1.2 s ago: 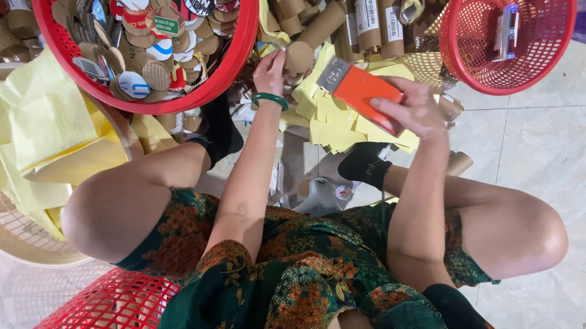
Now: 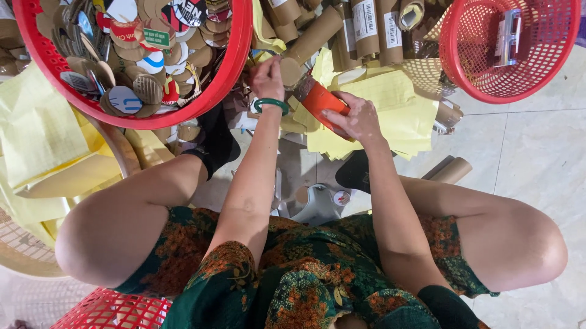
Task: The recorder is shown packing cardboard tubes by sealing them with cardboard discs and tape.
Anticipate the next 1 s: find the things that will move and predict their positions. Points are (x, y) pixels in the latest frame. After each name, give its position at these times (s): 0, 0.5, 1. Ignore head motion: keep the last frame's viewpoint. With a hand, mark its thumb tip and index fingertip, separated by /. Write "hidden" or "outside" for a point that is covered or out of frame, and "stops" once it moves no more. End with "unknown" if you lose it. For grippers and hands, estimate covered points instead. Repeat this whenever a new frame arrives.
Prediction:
left hand: (275, 63)/(272, 59) (294, 71)/(272, 42) (289, 69)/(263, 39)
right hand: (323, 114)/(333, 96) (328, 116)/(333, 96) (311, 109)/(325, 93)

